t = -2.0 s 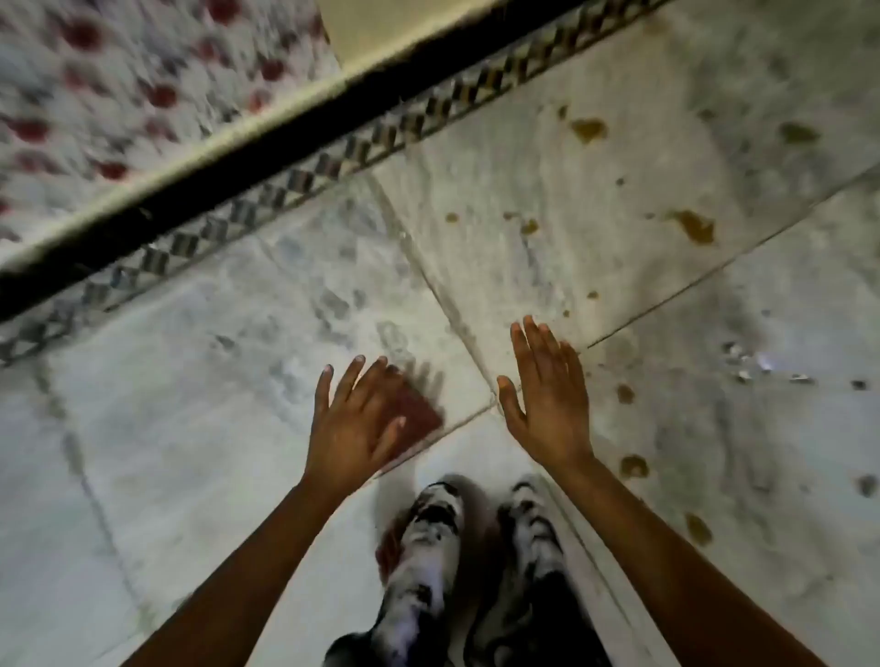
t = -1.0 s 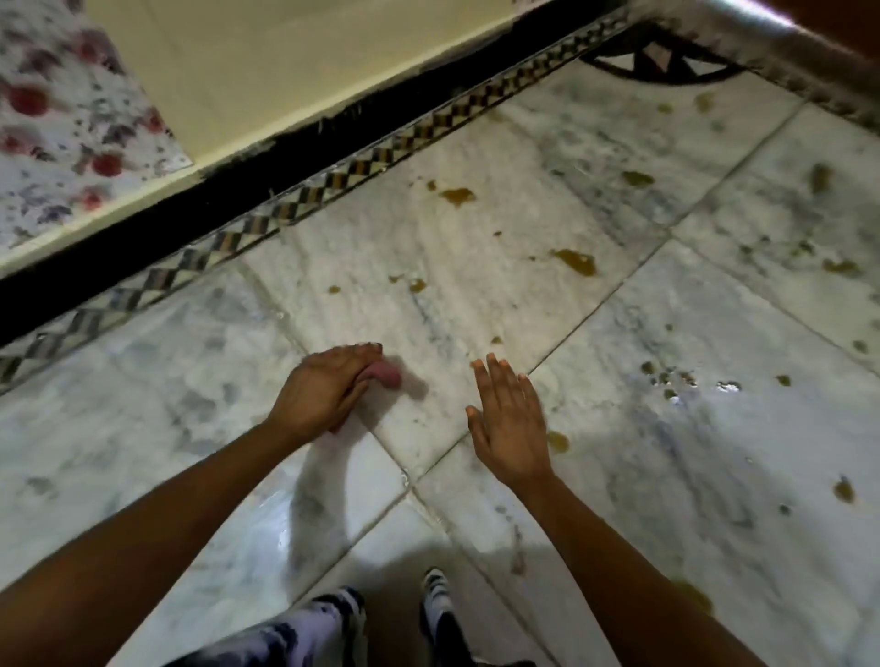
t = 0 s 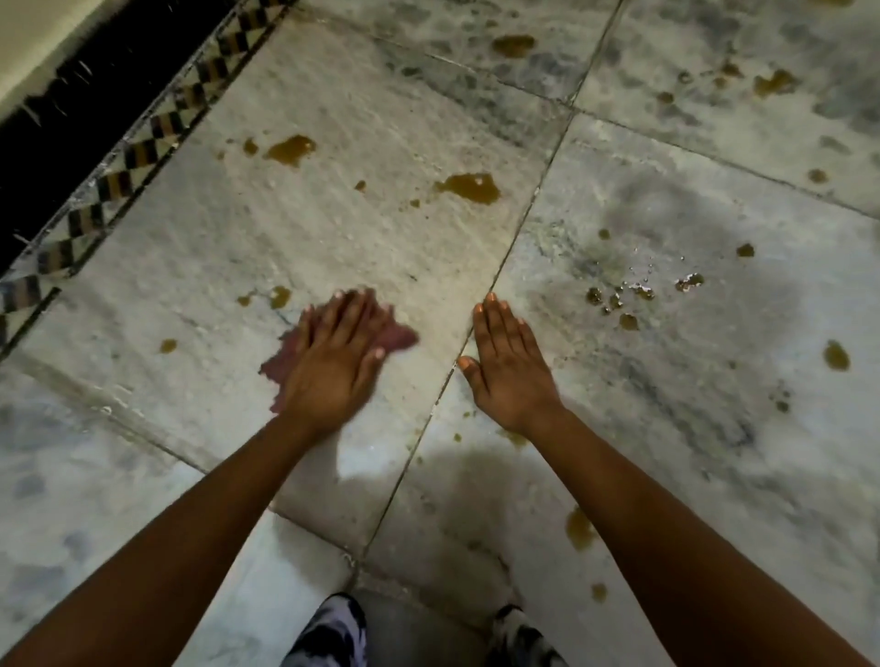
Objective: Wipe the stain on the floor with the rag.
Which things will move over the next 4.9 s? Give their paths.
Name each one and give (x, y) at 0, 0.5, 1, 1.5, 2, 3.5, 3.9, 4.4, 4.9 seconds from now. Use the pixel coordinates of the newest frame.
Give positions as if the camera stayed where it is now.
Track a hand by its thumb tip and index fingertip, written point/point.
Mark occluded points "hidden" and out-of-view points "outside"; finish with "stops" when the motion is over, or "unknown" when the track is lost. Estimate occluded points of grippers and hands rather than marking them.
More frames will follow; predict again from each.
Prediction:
maroon cloth rag: (337, 348) (312, 417) (320, 456) (329, 345) (268, 329) (126, 315) (176, 323) (204, 262) (274, 167)
left hand: (379, 348)/(382, 305) (353, 433)/(366, 384) (362, 470)/(369, 416) (366, 356)/(371, 312) (308, 318)/(283, 288) (157, 295)/(122, 276) (209, 307)/(197, 280) (241, 256)/(232, 228) (302, 161)/(298, 137)
right hand: (465, 359)/(481, 302) (466, 358)/(480, 301) (464, 358)/(481, 304) (418, 308)/(435, 262) (387, 328)/(392, 282) (385, 331)/(391, 282) (401, 317)/(411, 271) (423, 272)/(462, 230) (422, 272)/(459, 231)

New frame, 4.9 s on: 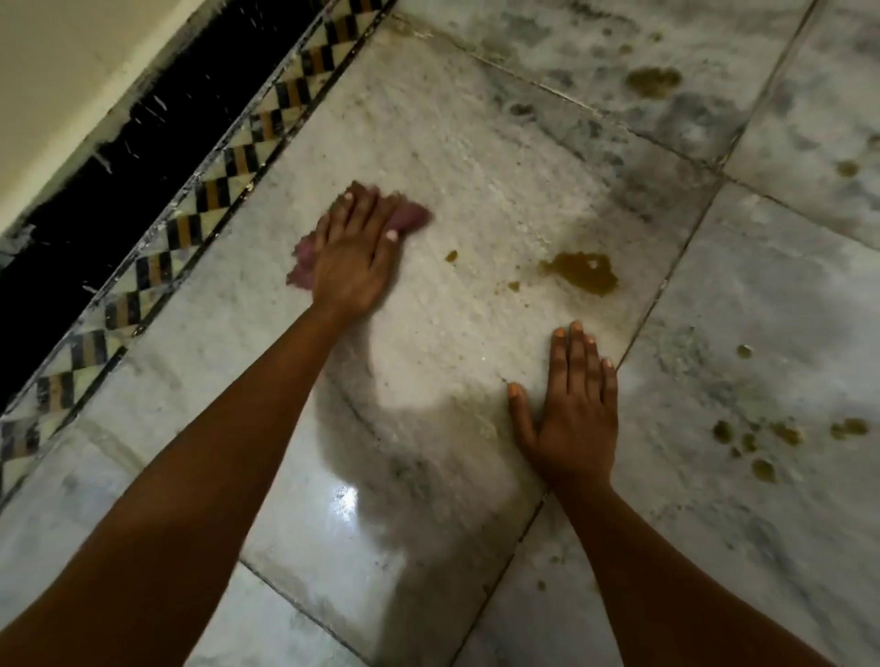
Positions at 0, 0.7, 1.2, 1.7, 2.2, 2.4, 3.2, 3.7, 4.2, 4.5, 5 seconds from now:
maroon cloth rag: (355, 234) (332, 233) (399, 206) (338, 298) (442, 232) (395, 278) (505, 240) (564, 209) (571, 222) (507, 288) (631, 252)
left hand: (387, 228)/(382, 192) (359, 220)/(341, 184) (434, 198)/(438, 168) (374, 299)/(369, 261) (488, 225)/(482, 194) (432, 280)/(424, 247) (522, 226)/(523, 186) (587, 211)/(595, 167) (594, 228)/(603, 184) (521, 303)/(542, 260) (660, 262)/(679, 225)
right hand: (515, 379)/(561, 328) (516, 380)/(562, 331) (515, 379)/(562, 331) (515, 380)/(562, 331) (516, 380)/(562, 329) (518, 382)/(563, 331) (569, 390)/(615, 343) (571, 389)/(623, 347) stops

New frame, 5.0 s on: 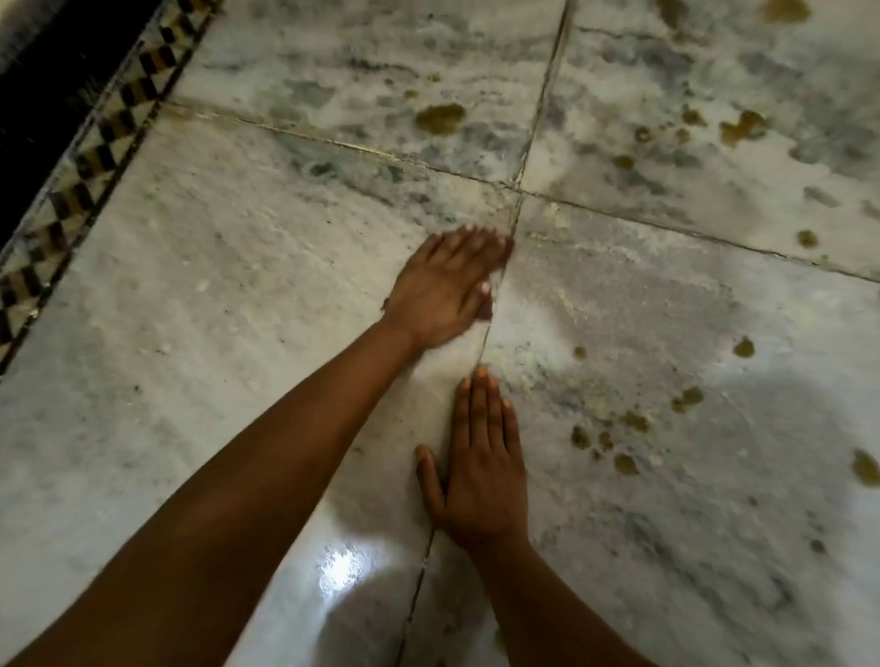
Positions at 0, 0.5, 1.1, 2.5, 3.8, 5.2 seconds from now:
maroon cloth rag: (457, 279) (369, 361) (319, 312) (529, 464) (650, 291) (549, 378)
left hand: (481, 284)/(494, 243) (394, 365)/(404, 310) (349, 313)/(343, 261) (556, 424)/(567, 384) (672, 291)/(692, 256) (577, 370)/(598, 324)
right hand: (424, 438)/(469, 378) (423, 438)/(466, 378) (424, 436)/(469, 374) (718, 560)/(748, 468) (669, 472)/(716, 427) (682, 542)/(716, 477)

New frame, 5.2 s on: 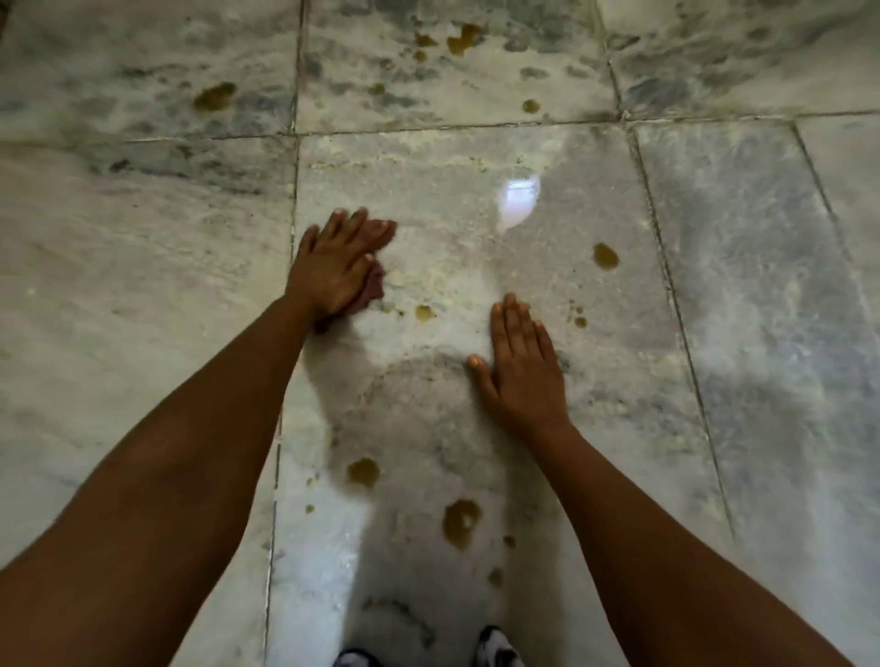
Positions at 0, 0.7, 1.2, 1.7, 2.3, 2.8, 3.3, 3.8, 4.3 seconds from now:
maroon cloth rag: (355, 271) (345, 302) (320, 354) (413, 345) (556, 227) (553, 239) (511, 273) (484, 334) (488, 366)
left hand: (368, 253)/(381, 216) (361, 299)/(378, 263) (335, 360)/(358, 322) (432, 349)/(452, 311) (579, 212)/(587, 187) (575, 229)/(579, 195) (531, 266)/(534, 226) (510, 343)/(535, 308) (506, 375)/(527, 336)
right hand: (473, 349)/(499, 299) (474, 355)/(502, 304) (475, 356)/(502, 306) (525, 369)/(542, 320) (625, 384)/(659, 343) stops

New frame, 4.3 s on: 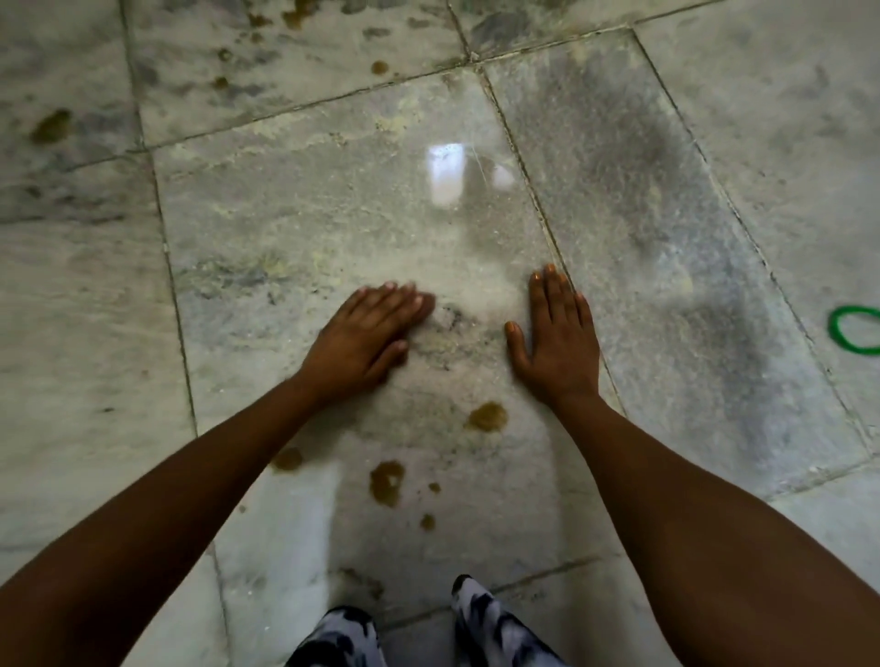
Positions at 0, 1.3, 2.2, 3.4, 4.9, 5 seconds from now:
maroon cloth rag: (385, 334) (490, 393) (341, 368) (235, 456) (328, 470) (333, 427)
left hand: (402, 338)/(418, 296) (520, 412)/(520, 353) (358, 353)/(346, 304) (244, 440)/(234, 395) (342, 465)/(337, 411) (349, 426)/(342, 374)
right hand: (511, 320)/(539, 274) (550, 412)/(567, 359) (515, 410)/(529, 354) (423, 434)/(419, 374) (490, 452)/(492, 393) (492, 454)/(492, 393)

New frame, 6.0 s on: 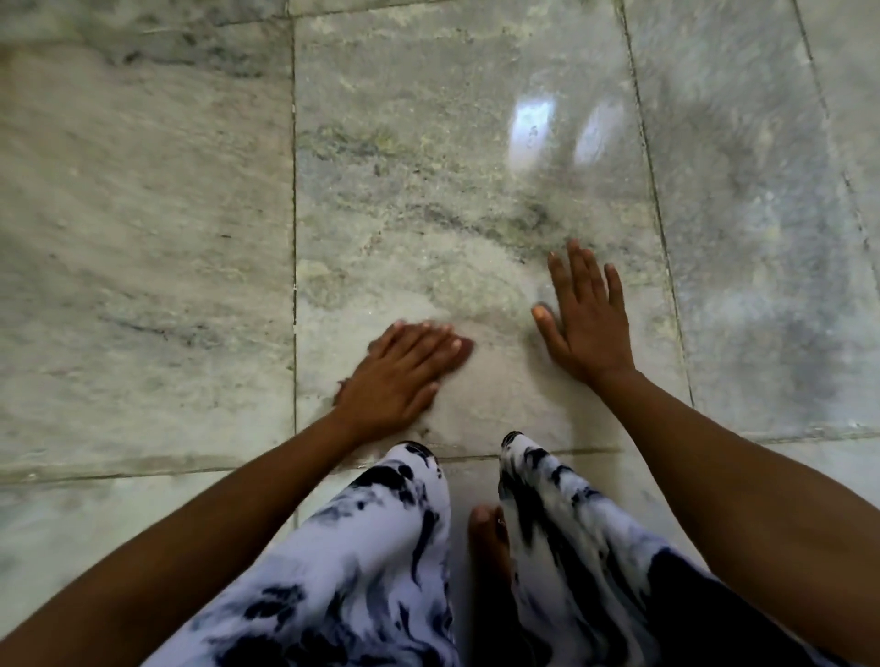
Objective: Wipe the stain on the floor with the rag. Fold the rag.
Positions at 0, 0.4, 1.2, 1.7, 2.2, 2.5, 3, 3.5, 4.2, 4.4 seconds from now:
maroon cloth rag: (406, 370) (347, 217) (397, 356) outside (235, 9) (282, 7) outside outside outside outside
left hand: (437, 379)/(453, 339) (365, 210)/(351, 177) (406, 330)/(431, 317) outside outside outside (316, 6)/(356, 5) outside outside outside
right hand: (537, 305)/(555, 255) (528, 308)/(544, 261) (518, 302)/(536, 265) outside outside outside outside outside (411, 14)/(376, 36) (390, 30)/(359, 59)

